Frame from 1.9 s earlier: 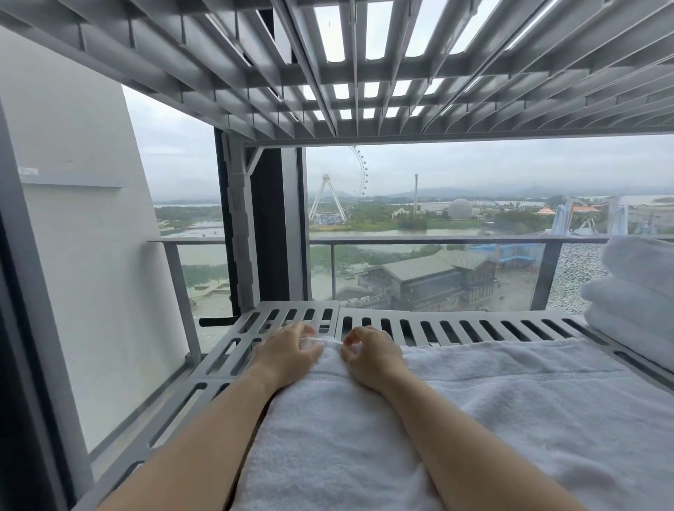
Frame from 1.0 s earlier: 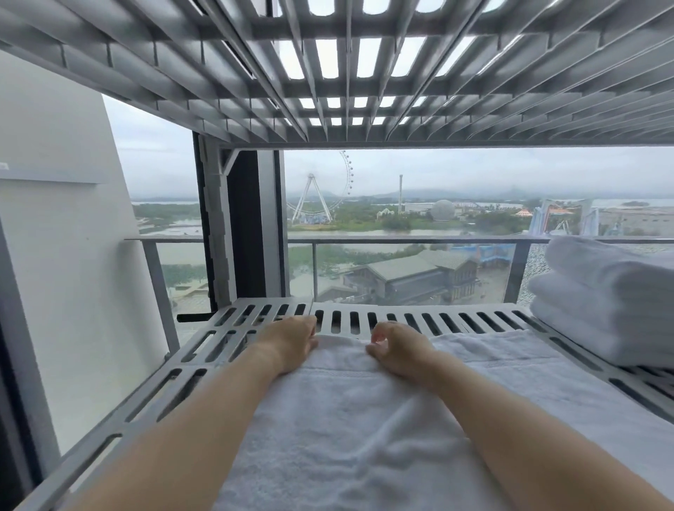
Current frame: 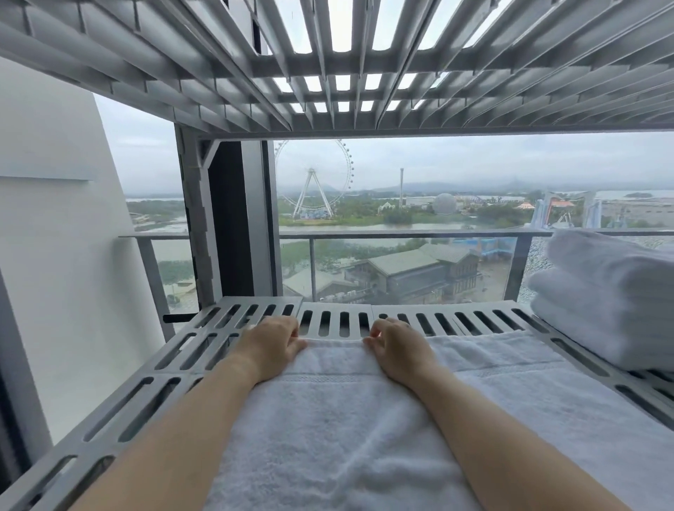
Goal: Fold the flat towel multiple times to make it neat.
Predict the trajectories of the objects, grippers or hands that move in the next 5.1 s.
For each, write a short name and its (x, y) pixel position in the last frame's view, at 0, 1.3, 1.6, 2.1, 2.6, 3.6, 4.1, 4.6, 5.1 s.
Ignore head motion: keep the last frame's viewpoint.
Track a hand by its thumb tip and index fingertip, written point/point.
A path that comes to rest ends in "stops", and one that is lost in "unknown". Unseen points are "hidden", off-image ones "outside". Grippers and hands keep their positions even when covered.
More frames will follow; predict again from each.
white towel: (405, 443) (379, 439) (389, 439) (378, 417) (380, 418) (392, 422) (397, 413) (398, 421) (395, 418)
left hand: (307, 338)/(297, 340) (388, 337)/(382, 341) (385, 344)/(384, 348) (470, 326)/(461, 331) (468, 329)/(465, 329) (489, 326)/(488, 324) (488, 329)/(484, 320) (479, 323)/(486, 326) (492, 332)/(494, 330)
right hand: (366, 333)/(370, 333) (462, 328)/(469, 331) (463, 330)/(471, 332) (488, 337)/(484, 330) (486, 340)/(497, 325) (501, 338)/(510, 316) (493, 331)/(493, 328) (497, 336)/(499, 331) (491, 337)/(500, 337)

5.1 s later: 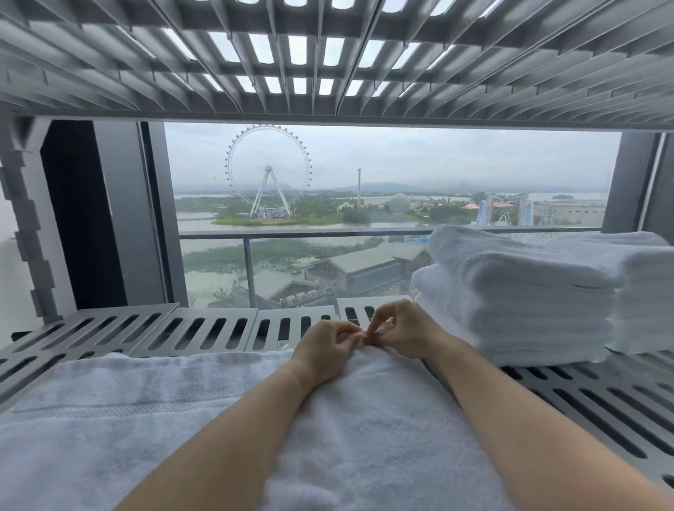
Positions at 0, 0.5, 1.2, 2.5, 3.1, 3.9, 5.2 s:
white towel: (242, 443) (248, 455) (225, 456) (242, 462) (250, 436) (244, 494) outside
left hand: (361, 335)/(367, 333) (329, 337)/(322, 337) (211, 348)/(189, 356) (121, 337)/(116, 331) (176, 326)/(181, 309) (227, 492)/(241, 422) unknown
right hand: (360, 341)/(367, 340) (371, 315)/(378, 318) (334, 330)/(343, 334) (364, 325)/(363, 330) (316, 314)/(315, 304) (306, 448)/(315, 396) unknown

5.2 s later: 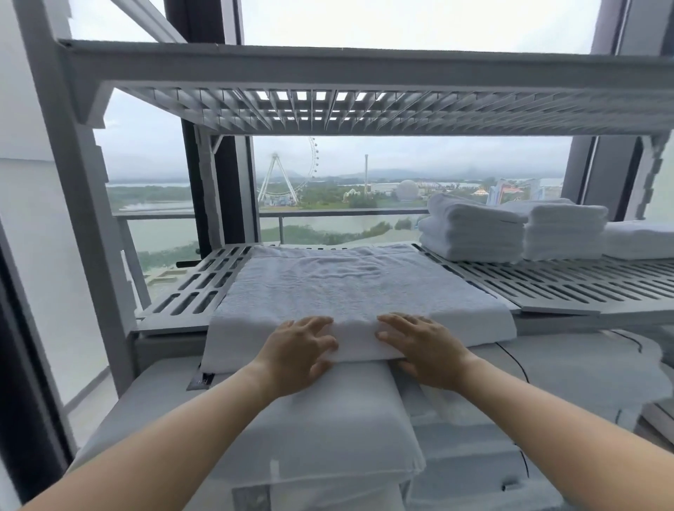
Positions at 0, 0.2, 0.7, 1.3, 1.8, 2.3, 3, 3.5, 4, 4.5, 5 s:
white towel: (348, 295) (348, 293) (344, 283) (346, 273) (346, 275) (346, 280) (348, 283) (346, 281) (351, 281) (348, 275) (346, 273)
left hand: (334, 357)/(338, 341) (326, 355)/(329, 343) (307, 288)/(308, 281) (315, 259)/(309, 263) (318, 273)/(307, 280) (318, 278)/(306, 285) (314, 283)/(308, 282) (359, 293)/(355, 277) (345, 292)/(336, 276) (319, 289)/(311, 273) (308, 281)/(307, 268)
right hand: (410, 377)/(389, 345) (416, 363)/(396, 347) (399, 281)/(400, 278) (377, 266)/(381, 267) (369, 266)/(375, 271) (385, 273)/(402, 278) (400, 272)/(417, 277) (377, 292)/(381, 277) (366, 288)/(363, 279) (359, 287)/(356, 275) (358, 280)/(358, 267)

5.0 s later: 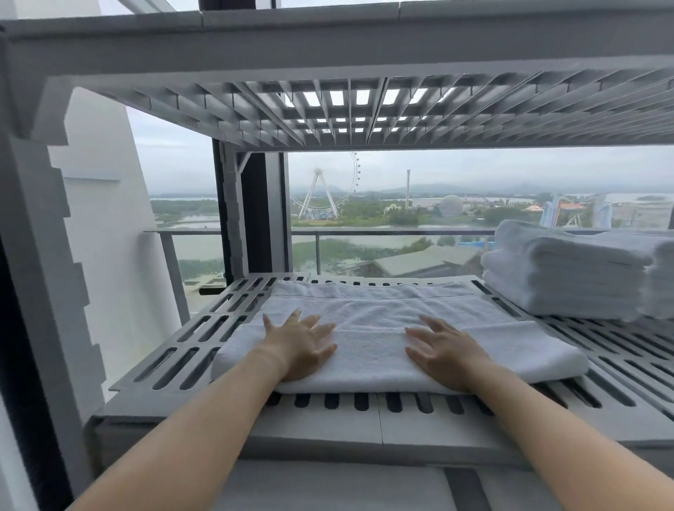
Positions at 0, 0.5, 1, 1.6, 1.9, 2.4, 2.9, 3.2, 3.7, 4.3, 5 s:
white towel: (388, 332) (378, 334) (407, 329) (403, 328) (393, 331) (387, 332) (379, 337) (373, 339) (383, 347) (377, 344) (384, 343)
left hand: (337, 342)/(337, 320) (443, 355)/(442, 337) (470, 344)/(450, 325) (362, 344)/(355, 326) (319, 347)/(317, 325) (318, 349)/(320, 323) (376, 330)/(377, 319) (387, 316)/(384, 304) (367, 290)/(365, 284) (350, 290)/(350, 280) (303, 310)/(315, 310)
right hand: (405, 344)/(404, 323) (467, 351)/(459, 334) (463, 340)/(447, 327) (365, 348)/(358, 327) (323, 340)/(326, 323) (362, 329)/(365, 313) (424, 328)/(424, 317) (414, 312)/(414, 304) (406, 296)/(405, 283) (404, 299)/(404, 282) (471, 310)/(450, 303)

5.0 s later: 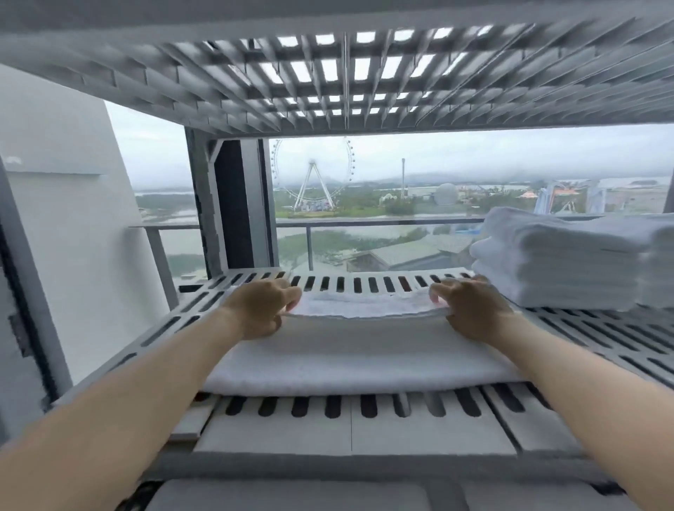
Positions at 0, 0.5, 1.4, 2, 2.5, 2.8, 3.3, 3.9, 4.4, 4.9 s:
white towel: (363, 342) (364, 352) (348, 349) (367, 352) (371, 352) (367, 349) (372, 352) (359, 354) (363, 355) (348, 347)
left hand: (275, 310)/(287, 309) (266, 358)/(287, 351) (426, 351)/(444, 317) (433, 324)/(442, 307) (482, 301)/(471, 296) (462, 289)/(449, 290) (483, 304)/(473, 295) (389, 332)/(420, 314) (406, 367)/(443, 342) (416, 348)/(440, 326)
right hand: (456, 304)/(434, 297) (491, 336)/(465, 311) (532, 337)/(495, 322) (533, 324)/(516, 300) (525, 321)/(512, 290) (528, 311)/(517, 303) (504, 324)/(503, 279) (516, 340)/(507, 330) (523, 366)/(500, 366) (511, 342)/(481, 324)

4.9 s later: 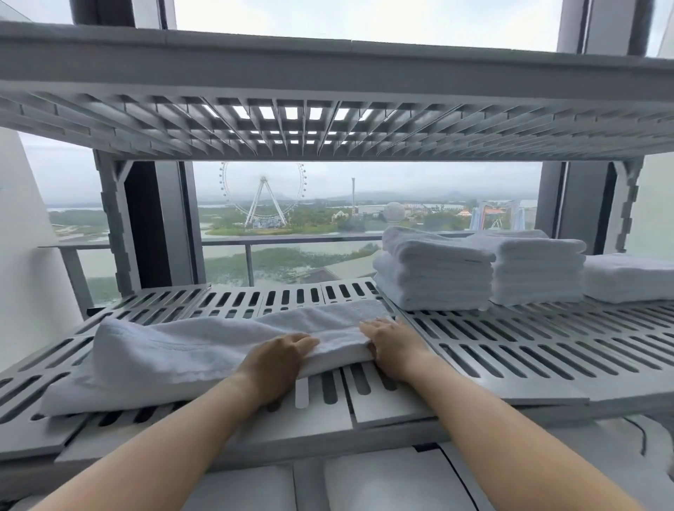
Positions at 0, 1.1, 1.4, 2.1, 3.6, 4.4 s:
white towel: (237, 353) (268, 342) (259, 348) (236, 351) (238, 359) (244, 352)
left hand: (298, 350)/(321, 329) (126, 344)/(161, 340) (135, 369)/(158, 371) (149, 368)/(162, 342) (277, 311)/(261, 327) (319, 338)/(318, 319)
right hand: (377, 339)/(358, 325) (231, 343)/(217, 327) (225, 361)/(205, 357) (128, 377)/(155, 352) (322, 300)/(339, 311) (321, 325)/(318, 309)

